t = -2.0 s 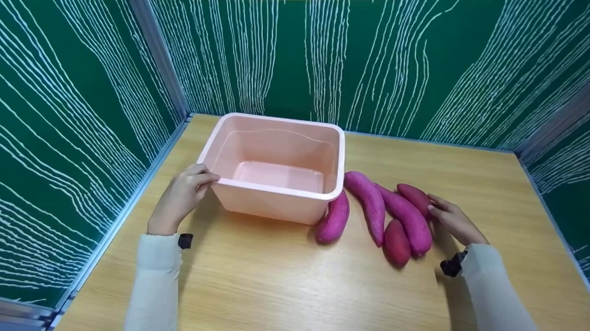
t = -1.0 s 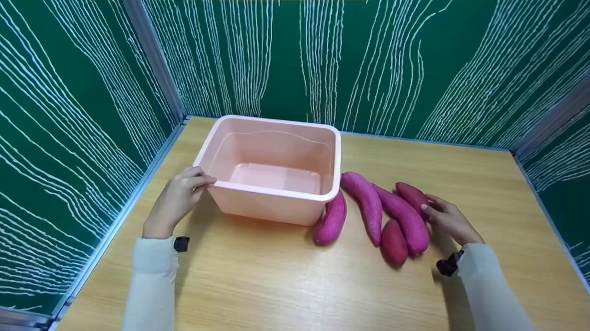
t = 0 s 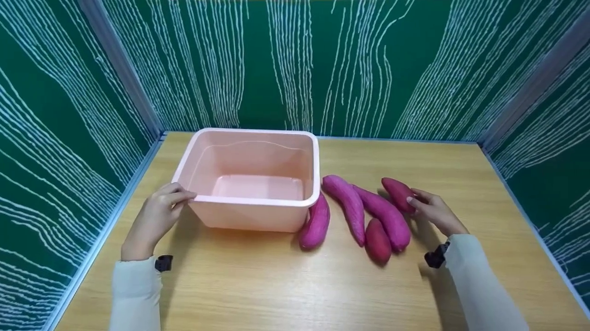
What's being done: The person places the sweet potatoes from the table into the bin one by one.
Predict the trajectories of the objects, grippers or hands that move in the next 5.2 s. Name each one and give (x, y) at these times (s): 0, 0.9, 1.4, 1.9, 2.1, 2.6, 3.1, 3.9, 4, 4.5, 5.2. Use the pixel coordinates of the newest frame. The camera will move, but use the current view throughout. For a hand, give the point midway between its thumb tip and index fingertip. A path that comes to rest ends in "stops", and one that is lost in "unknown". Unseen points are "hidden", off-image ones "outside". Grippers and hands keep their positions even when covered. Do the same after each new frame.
short dark red sweet potato: (399, 194) (397, 187) (385, 179) (367, 168) (359, 164) (342, 152) (322, 147) (302, 139) (300, 136) (288, 134) (280, 139)
right hand: (420, 191) (420, 184) (407, 176) (389, 166) (382, 162) (363, 149) (343, 144) (324, 134) (322, 133) (310, 131) (301, 135)

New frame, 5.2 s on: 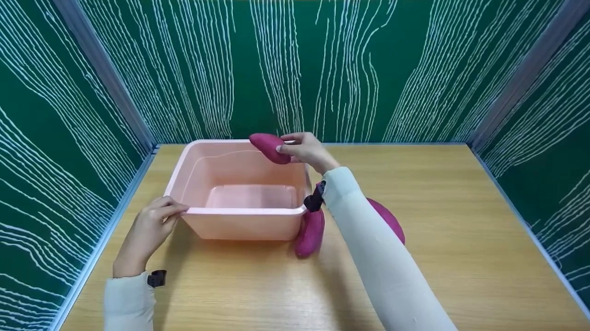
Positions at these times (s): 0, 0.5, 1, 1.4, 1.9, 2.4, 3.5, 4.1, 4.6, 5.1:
right hand: (291, 144) (287, 145) (287, 147) (286, 149) (287, 151) (287, 150) (308, 146) (325, 152) (348, 163) (367, 174)

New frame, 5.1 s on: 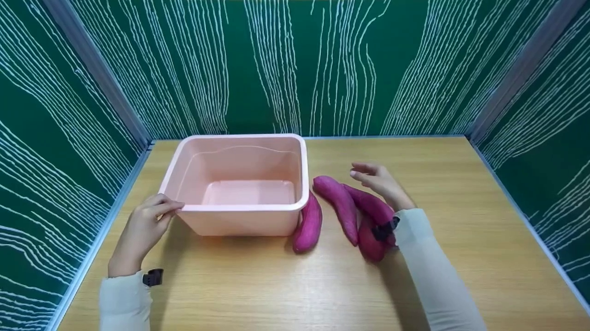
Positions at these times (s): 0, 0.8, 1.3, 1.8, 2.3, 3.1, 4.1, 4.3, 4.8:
long tapered purple sweet potato: (371, 206) (371, 206) (371, 206) (371, 206) (371, 206) (376, 208) (377, 206) (378, 203) (377, 193)
right hand: (364, 168) (390, 190) (392, 200) (392, 203) (392, 204) (394, 206) (396, 202) (397, 199) (398, 190)

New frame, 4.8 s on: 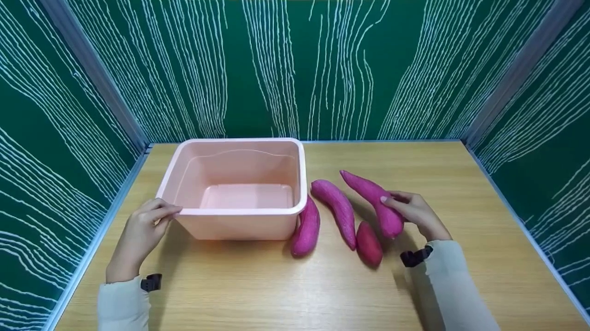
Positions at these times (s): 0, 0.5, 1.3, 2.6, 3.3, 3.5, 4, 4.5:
long tapered purple sweet potato: (376, 197) (370, 186) (352, 174) (321, 161) (307, 158) (304, 155) (295, 150) (284, 149)
right hand: (396, 194) (390, 183) (372, 172) (340, 158) (326, 154) (321, 151) (312, 147) (303, 147)

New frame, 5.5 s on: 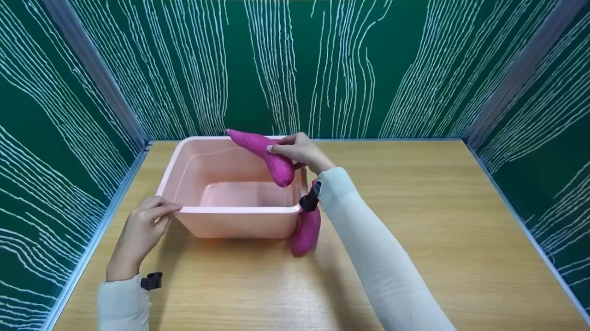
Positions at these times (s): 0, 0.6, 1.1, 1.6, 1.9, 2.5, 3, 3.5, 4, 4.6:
long tapered purple sweet potato: (266, 151) (264, 150) (261, 155) (257, 161) (258, 167) (245, 198) stops
right hand: (282, 146) (280, 147) (276, 152) (272, 157) (273, 157) (274, 157) (274, 156) (276, 152) (284, 143) (295, 143)

